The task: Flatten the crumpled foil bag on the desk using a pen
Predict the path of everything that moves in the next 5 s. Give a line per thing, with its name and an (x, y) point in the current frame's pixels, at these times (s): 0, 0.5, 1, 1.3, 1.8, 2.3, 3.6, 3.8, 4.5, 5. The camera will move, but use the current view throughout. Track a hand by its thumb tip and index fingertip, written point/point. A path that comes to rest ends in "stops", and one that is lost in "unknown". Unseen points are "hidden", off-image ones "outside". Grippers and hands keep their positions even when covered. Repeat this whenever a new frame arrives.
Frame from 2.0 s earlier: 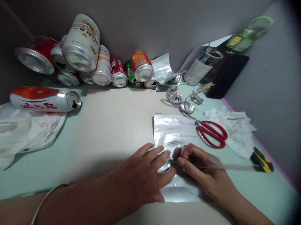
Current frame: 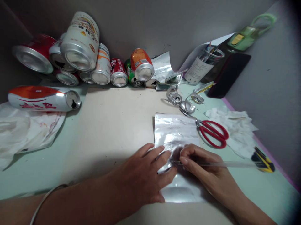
clear pen with black end cap: (217, 164) (216, 166) (217, 168) (218, 171) (218, 172) (217, 166) (218, 163) (217, 164) (218, 169) (217, 163)

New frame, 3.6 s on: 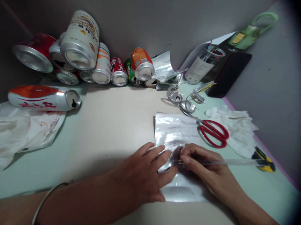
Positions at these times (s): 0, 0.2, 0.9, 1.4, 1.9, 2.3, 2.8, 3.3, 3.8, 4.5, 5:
clear pen with black end cap: (218, 162) (218, 163) (218, 169) (218, 163) (218, 161) (218, 161) stops
left hand: (163, 197)/(175, 166) (164, 198)/(176, 167) (164, 197)/(175, 167) (164, 198)/(176, 168) (164, 198)/(176, 167) (163, 198)/(175, 167) (164, 197)/(176, 168) (164, 197)/(175, 168) (163, 197)/(177, 170) (164, 197)/(178, 171) (164, 198)/(179, 173)
right hand: (180, 154)/(185, 166) (179, 154)/(185, 167) (177, 157)/(182, 169) (179, 154)/(185, 166) (181, 152)/(184, 163) (181, 151)/(185, 163) (183, 149)/(187, 161) (185, 149)/(188, 160) (183, 149)/(187, 161) stops

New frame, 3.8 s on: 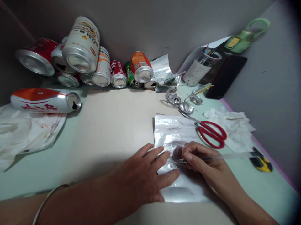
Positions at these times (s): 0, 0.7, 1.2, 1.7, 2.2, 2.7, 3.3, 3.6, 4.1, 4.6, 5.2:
clear pen with black end cap: (217, 157) (216, 159) (216, 159) (216, 160) (215, 161) (216, 168) (216, 171) (217, 174) (218, 174) (218, 176) (219, 179)
right hand: (182, 150)/(185, 161) (181, 151)/(184, 161) (181, 152)/(184, 162) (180, 153)/(183, 163) (179, 154)/(184, 165) (176, 158)/(181, 170) (175, 160)/(180, 171) (174, 161)/(180, 172) stops

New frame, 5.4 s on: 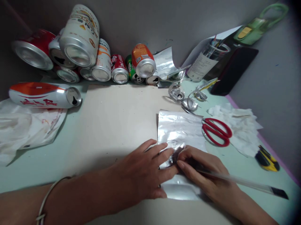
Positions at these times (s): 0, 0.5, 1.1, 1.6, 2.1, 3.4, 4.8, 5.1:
clear pen with black end cap: (225, 178) (225, 177) (224, 177) (225, 152) (241, 163) (224, 166) (222, 167) (223, 169)
left hand: (166, 192)/(176, 165) (167, 194)/(177, 165) (166, 192)/(177, 165) (166, 194)/(178, 166) (165, 193)/(179, 167) (165, 197)/(178, 170) stops
right hand: (177, 160)/(183, 170) (177, 159)/(183, 169) (177, 160)/(182, 170) (190, 146)/(193, 155) (196, 148)/(198, 157) (182, 155)/(194, 168) (181, 156)/(194, 171) (180, 160)/(194, 175)

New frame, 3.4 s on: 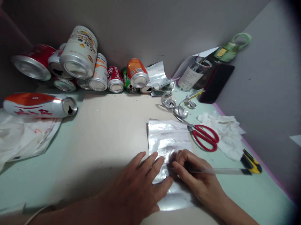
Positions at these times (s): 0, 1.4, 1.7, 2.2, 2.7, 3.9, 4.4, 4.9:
clear pen with black end cap: (209, 171) (208, 171) (209, 173) (225, 153) (266, 161) outside outside (202, 157)
silver foil sheet: (171, 162) (171, 162) (171, 162) (174, 160) (181, 163) (178, 165) (178, 165) (170, 164)
left hand: (160, 206)/(171, 177) (162, 204)/(173, 178) (164, 201)/(173, 177) (156, 203)/(170, 178) (157, 197)/(173, 172) (108, 145)/(105, 135) (130, 165)/(127, 153) (163, 190)/(155, 149)
right hand: (174, 161)/(185, 174) (172, 162)/(185, 176) (171, 166)/(185, 181) (213, 145)/(209, 149) (256, 133)/(234, 143) outside/(297, 173) outside/(274, 153) (199, 159)/(185, 150)

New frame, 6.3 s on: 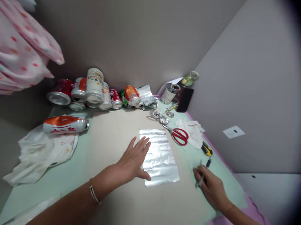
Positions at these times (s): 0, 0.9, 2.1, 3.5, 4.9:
clear pen with black end cap: (203, 175) (199, 157) (177, 160) stops
left hand: (152, 180)/(152, 144) (153, 177)/(151, 144) (153, 180)/(152, 143) (153, 182)/(150, 144) (150, 186)/(150, 143)
right hand: (194, 171)/(199, 180) (205, 157)/(182, 151) (162, 154)/(166, 162) stops

